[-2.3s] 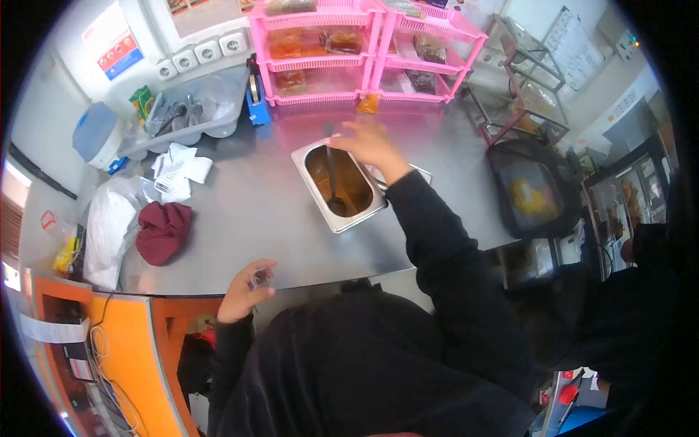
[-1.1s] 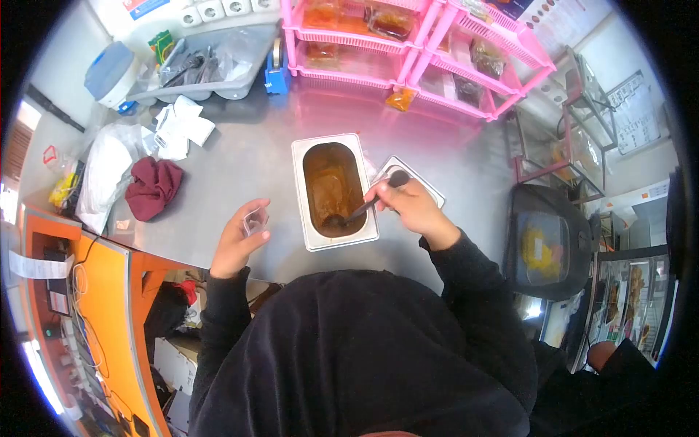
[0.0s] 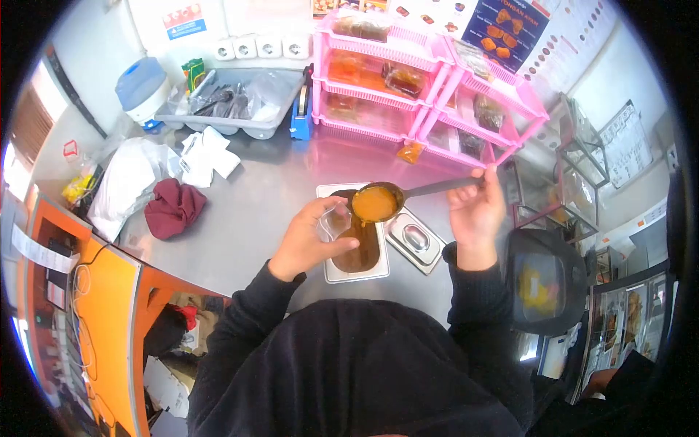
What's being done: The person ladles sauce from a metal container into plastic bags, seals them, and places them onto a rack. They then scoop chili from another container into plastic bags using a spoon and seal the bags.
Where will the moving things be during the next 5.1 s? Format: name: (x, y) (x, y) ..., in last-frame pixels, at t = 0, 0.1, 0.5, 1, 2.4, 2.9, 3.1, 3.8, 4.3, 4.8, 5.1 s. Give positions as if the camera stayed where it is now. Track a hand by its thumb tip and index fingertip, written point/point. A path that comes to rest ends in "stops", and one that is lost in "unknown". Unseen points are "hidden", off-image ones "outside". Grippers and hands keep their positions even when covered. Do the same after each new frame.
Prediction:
black ladle: (424, 190) (424, 186) (421, 190) (424, 203) (430, 195) (407, 203) (373, 238) (374, 247) (407, 215) (420, 202) (422, 214)
small clear zip bag: (333, 223) (335, 223) (341, 224) (341, 226) (352, 218) (313, 209) (306, 206) (307, 208) (315, 210) (341, 217) (343, 219)
left hand: (353, 243)/(344, 201) (355, 239)/(346, 200) (363, 241)/(358, 205) (360, 242)/(359, 209) (365, 235)/(370, 203) (319, 201)/(323, 175) (294, 193)/(311, 168) (292, 199)/(312, 170) (316, 211)/(328, 179) (344, 231)/(358, 200) (345, 234)/(357, 207)
right hand: (496, 166)/(479, 174) (503, 161)/(484, 168) (521, 166)/(488, 170) (544, 201)/(501, 194) (528, 207)/(499, 198) (460, 195)/(441, 201) (380, 238)/(377, 238) (381, 236)/(377, 242) (468, 186)/(449, 196) (508, 210)/(475, 200) (503, 241)/(468, 218)

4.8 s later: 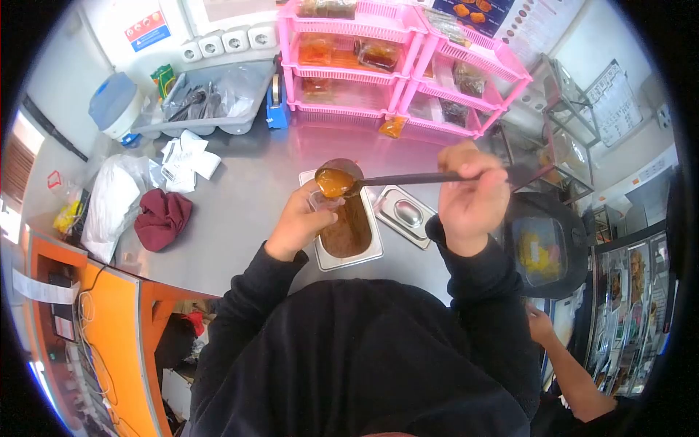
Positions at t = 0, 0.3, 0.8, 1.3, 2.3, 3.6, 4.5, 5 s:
black ladle: (402, 179) (405, 192) (400, 161) (394, 191) (369, 224) stops
small clear zip bag: (325, 203) (327, 204) (325, 204) (278, 183) (239, 245) (443, 147) (392, 132) (392, 132)
left hand: (330, 218)/(340, 183) (331, 220)/(341, 190) (330, 218)/(343, 183) (255, 180)/(289, 142) (203, 245)/(203, 245) (229, 262)/(227, 272) (306, 293)/(271, 261) unknown
right hand: (499, 178)/(462, 170) (496, 212)/(456, 190) (492, 141)/(463, 145) (440, 179)/(418, 186) (236, 238)/(233, 237) (457, 138)/(451, 141) (385, 216)/(381, 209) (384, 200)/(380, 196)

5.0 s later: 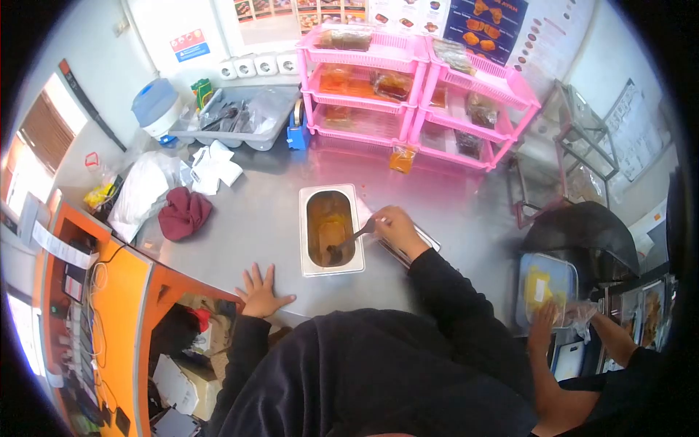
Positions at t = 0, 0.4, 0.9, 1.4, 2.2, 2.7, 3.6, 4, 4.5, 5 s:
small clear zip bag: hidden (382, 205) (392, 178) (447, 203) (235, 359) (239, 352) (234, 351) (242, 353) (246, 342) (228, 297)
right hand: (378, 222)/(376, 218) (374, 205)/(378, 206) (404, 181)/(407, 179) (475, 213)/(478, 206) (243, 364)/(232, 358) (237, 358)/(246, 360) (244, 365)/(240, 358) (246, 357)/(243, 349) (259, 355)/(246, 348) (372, 258)/(404, 230)

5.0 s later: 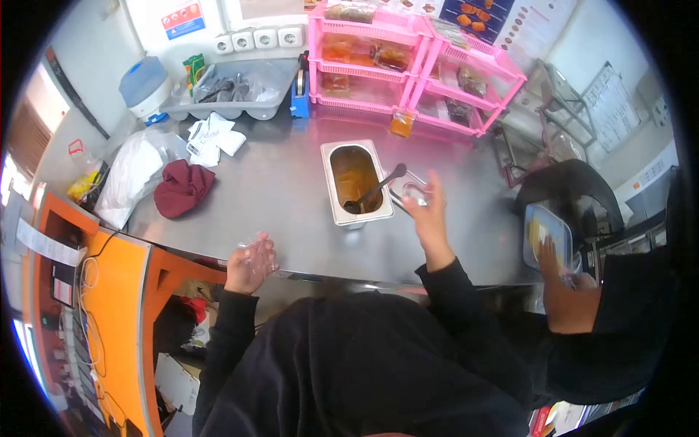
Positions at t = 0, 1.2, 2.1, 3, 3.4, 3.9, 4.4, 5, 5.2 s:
black ladle: (375, 189) (393, 182) (421, 119) (396, 118) (401, 128) (421, 109) (384, 155) (380, 177) (390, 177)
small clear zip bag: (255, 258) (296, 201) (343, 163) (345, 160) (347, 154) (350, 149) (295, 136) (287, 144) (293, 143)
left hand: (249, 252)/(266, 237) (305, 212)/(305, 187) (355, 176)/(354, 146) (357, 173)/(363, 151) (358, 171)/(368, 146) (358, 164)/(369, 143) (291, 121)/(309, 110) (284, 133)/(300, 120) (293, 133)/(308, 121)
right hand: (403, 200)/(428, 175) (420, 154)/(409, 166) (506, 105)/(480, 108) (481, 139)/(451, 128) (481, 174)/(453, 147) (519, 114)/(493, 110) (414, 139)/(403, 150) (404, 151)/(393, 163) (428, 151)/(417, 161)

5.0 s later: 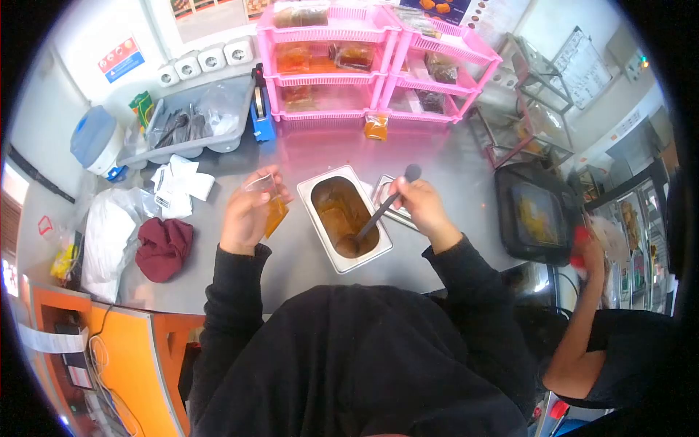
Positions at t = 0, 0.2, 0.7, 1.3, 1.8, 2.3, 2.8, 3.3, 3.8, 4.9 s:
black ladle: (378, 214) (388, 209) (419, 171) (397, 208) (411, 236) (443, 207) (488, 163) (365, 225) (402, 203) (426, 217)
small clear zip bag: (270, 204) (277, 202) (320, 202) (331, 214) (334, 211) (340, 216) (344, 207) (287, 186) (288, 186) (332, 198)
left hand: (264, 195)/(276, 168) (276, 194)/(287, 168) (331, 218)/(336, 184) (342, 231)/(349, 200) (344, 222)/(352, 192) (349, 218)/(360, 185) (341, 210)/(358, 179) (260, 183)/(280, 149) (266, 191)/(288, 150) (336, 211)/(351, 180)
right hand: (399, 179)/(388, 193) (423, 172)/(412, 184) (497, 146)/(476, 151) (520, 208)/(476, 190) (487, 287)/(462, 244) (501, 225)/(472, 211) (515, 150)/(491, 145) (357, 226)/(357, 223) (414, 176)/(403, 187) (504, 270)/(469, 230)

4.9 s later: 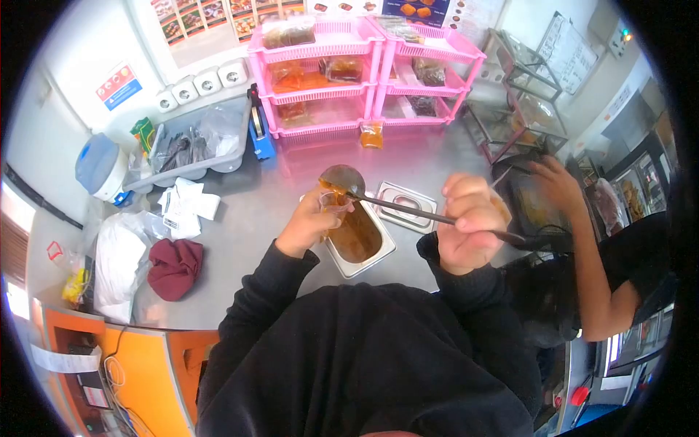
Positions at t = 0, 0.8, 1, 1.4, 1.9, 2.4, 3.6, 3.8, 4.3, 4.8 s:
black ladle: (408, 211) (417, 170) (424, 174) (341, 216) stops
small clear zip bag: (332, 206) (337, 207) (318, 206) (311, 214) (358, 213) (369, 224) (391, 176) (425, 131) (373, 137) (373, 132)
metal sauce container: (351, 231) (351, 231) (351, 231) (351, 231) (351, 231) (351, 231) (351, 231) (351, 231) (346, 225) (308, 218)
left hand: (337, 218)/(348, 188) (341, 217)/(356, 188) (312, 207)/(331, 171) (312, 209)/(329, 176) (346, 203)/(342, 202) (377, 214)/(376, 208) (287, 186)/(295, 182) (273, 220)/(277, 223) (322, 238)/(324, 237) (281, 230)/(285, 220)
right hand: (492, 254)/(457, 222) (500, 173)/(475, 168) (499, 179)/(475, 173) (395, 198)/(405, 181) (375, 199)/(369, 200) (388, 208)/(380, 207) (417, 161)/(410, 159) (437, 127)/(431, 126) (379, 126)/(378, 132) (395, 137)/(397, 134)

